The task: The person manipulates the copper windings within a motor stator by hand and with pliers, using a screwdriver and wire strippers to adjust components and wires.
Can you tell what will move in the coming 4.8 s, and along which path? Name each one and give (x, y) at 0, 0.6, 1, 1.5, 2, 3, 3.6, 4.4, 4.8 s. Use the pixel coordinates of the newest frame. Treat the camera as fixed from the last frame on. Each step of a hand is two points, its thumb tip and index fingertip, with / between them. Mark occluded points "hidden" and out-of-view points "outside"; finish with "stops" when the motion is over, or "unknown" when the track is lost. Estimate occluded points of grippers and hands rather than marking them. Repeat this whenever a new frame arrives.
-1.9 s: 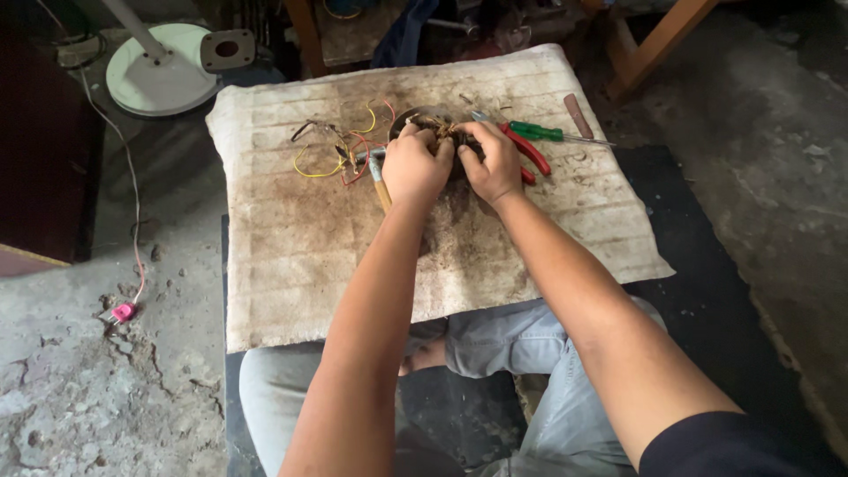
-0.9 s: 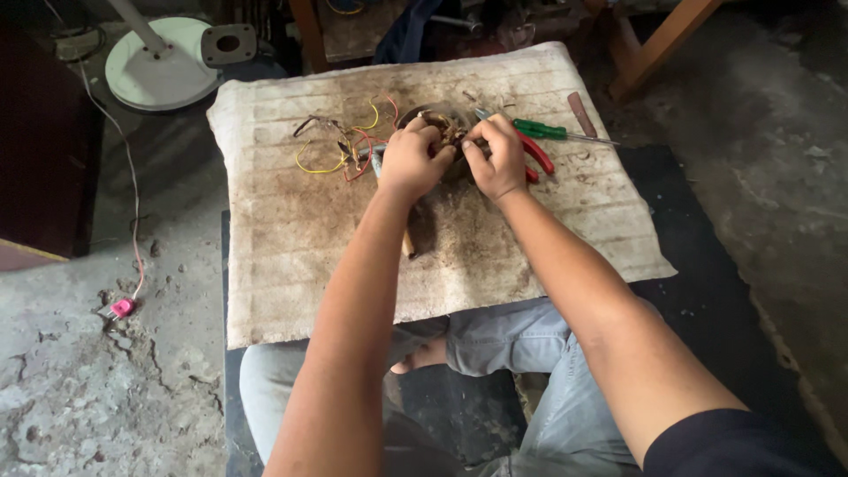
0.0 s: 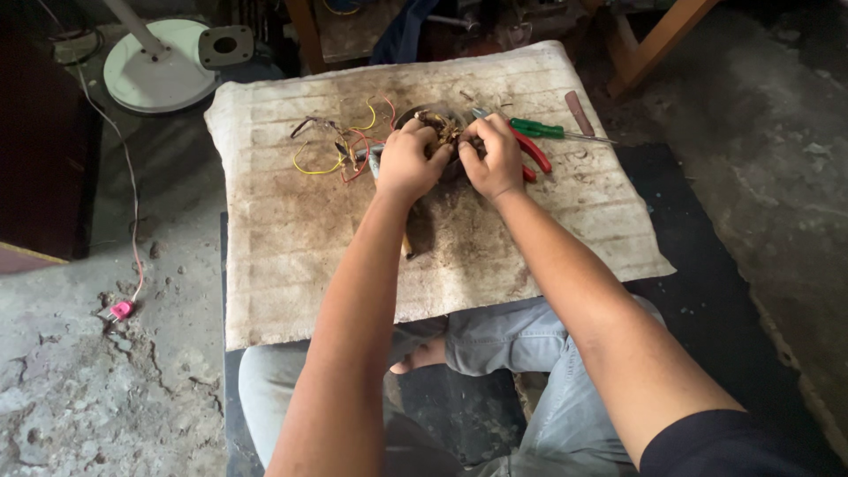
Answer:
right hand: (463, 144)/(467, 137) (461, 144)/(466, 138) (462, 144)/(468, 138) (462, 145)/(468, 139) (466, 144)/(470, 136) (455, 143)/(454, 130) (456, 131)/(457, 124) (447, 135)/(445, 126) (457, 139)/(453, 126)

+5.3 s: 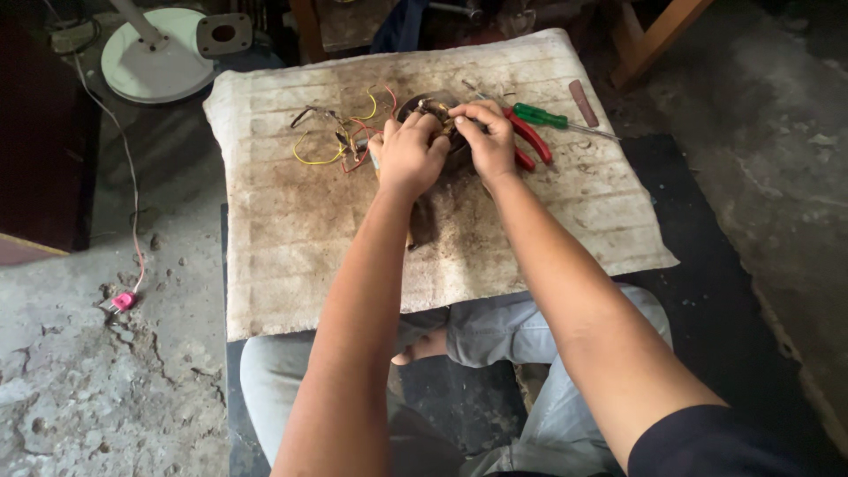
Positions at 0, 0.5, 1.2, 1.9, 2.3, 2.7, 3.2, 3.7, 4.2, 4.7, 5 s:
left hand: (443, 142)/(437, 139) (447, 142)/(437, 136) (447, 142)/(437, 132) (447, 147)/(439, 138) (447, 148)/(439, 136) (440, 131)/(434, 129) (442, 128)/(435, 129) (433, 118)/(424, 121) (441, 136)/(431, 129) (439, 138)/(432, 131) (434, 142)/(431, 134)

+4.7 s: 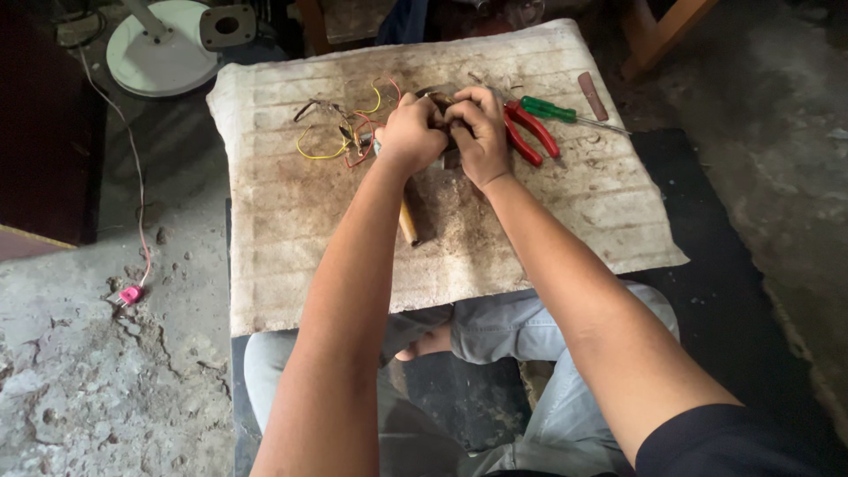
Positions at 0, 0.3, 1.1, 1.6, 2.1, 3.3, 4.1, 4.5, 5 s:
left hand: (443, 132)/(436, 124) (438, 135)/(435, 128) (442, 136)/(428, 126) (393, 111)/(403, 87) (442, 125)/(448, 121) (451, 117)/(436, 119) (444, 115)/(439, 112) stops

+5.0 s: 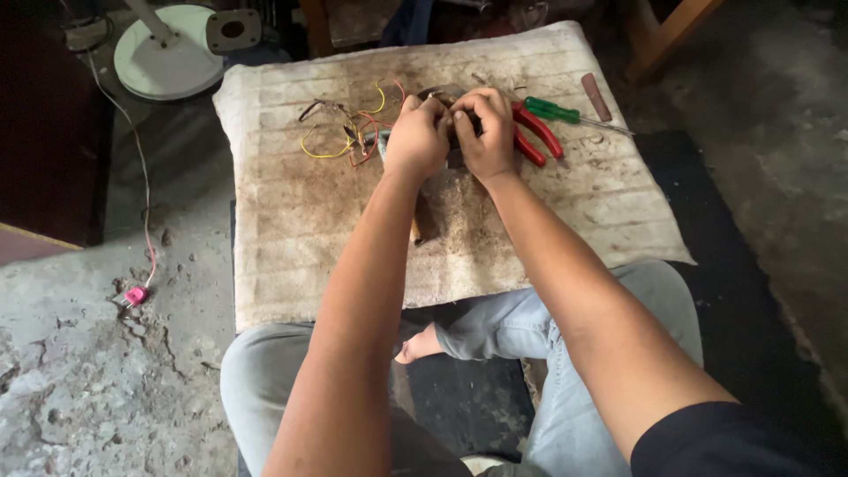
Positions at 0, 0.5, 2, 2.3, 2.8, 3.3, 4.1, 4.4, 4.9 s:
right hand: (457, 112)/(458, 110) (458, 114)/(459, 108) (464, 128)/(463, 132) (466, 136)/(460, 129) (469, 127)/(464, 118) (461, 113)/(455, 111) (463, 125)/(458, 105) stops

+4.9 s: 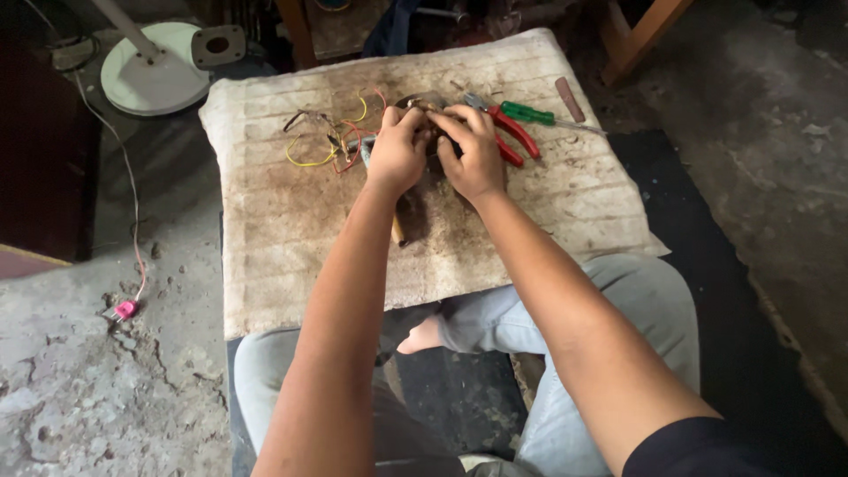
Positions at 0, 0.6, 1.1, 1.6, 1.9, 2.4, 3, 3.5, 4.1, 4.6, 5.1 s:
right hand: (440, 139)/(433, 113) (440, 138)/(433, 113) (438, 138)/(435, 114) (439, 136)/(437, 126) (437, 138)/(435, 125) (437, 141)/(438, 107) (448, 128)/(448, 120) stops

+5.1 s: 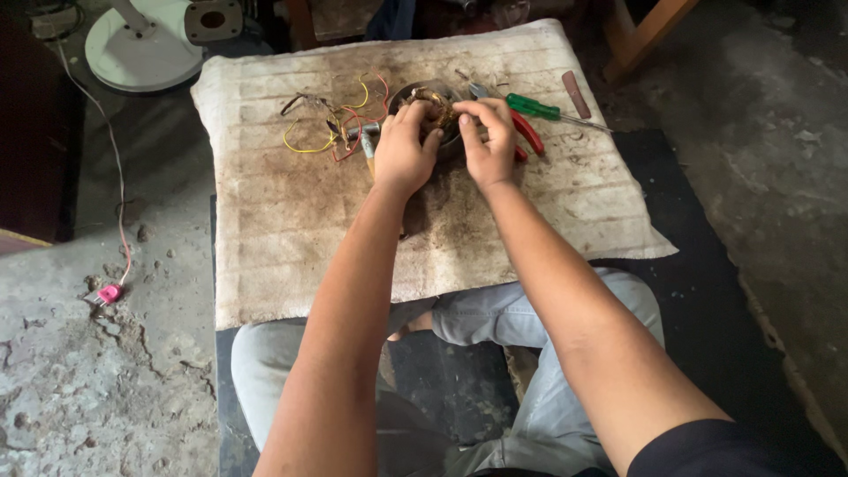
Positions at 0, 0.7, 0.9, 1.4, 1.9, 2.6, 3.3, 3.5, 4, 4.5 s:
right hand: (462, 117)/(458, 108) (447, 128)/(446, 118) (451, 126)/(451, 119) (449, 129)/(458, 116) (446, 130)/(444, 111) (447, 125)/(446, 116) (455, 115)/(458, 113) (458, 115)/(460, 109) (449, 126)/(446, 111) (448, 127)/(449, 111)

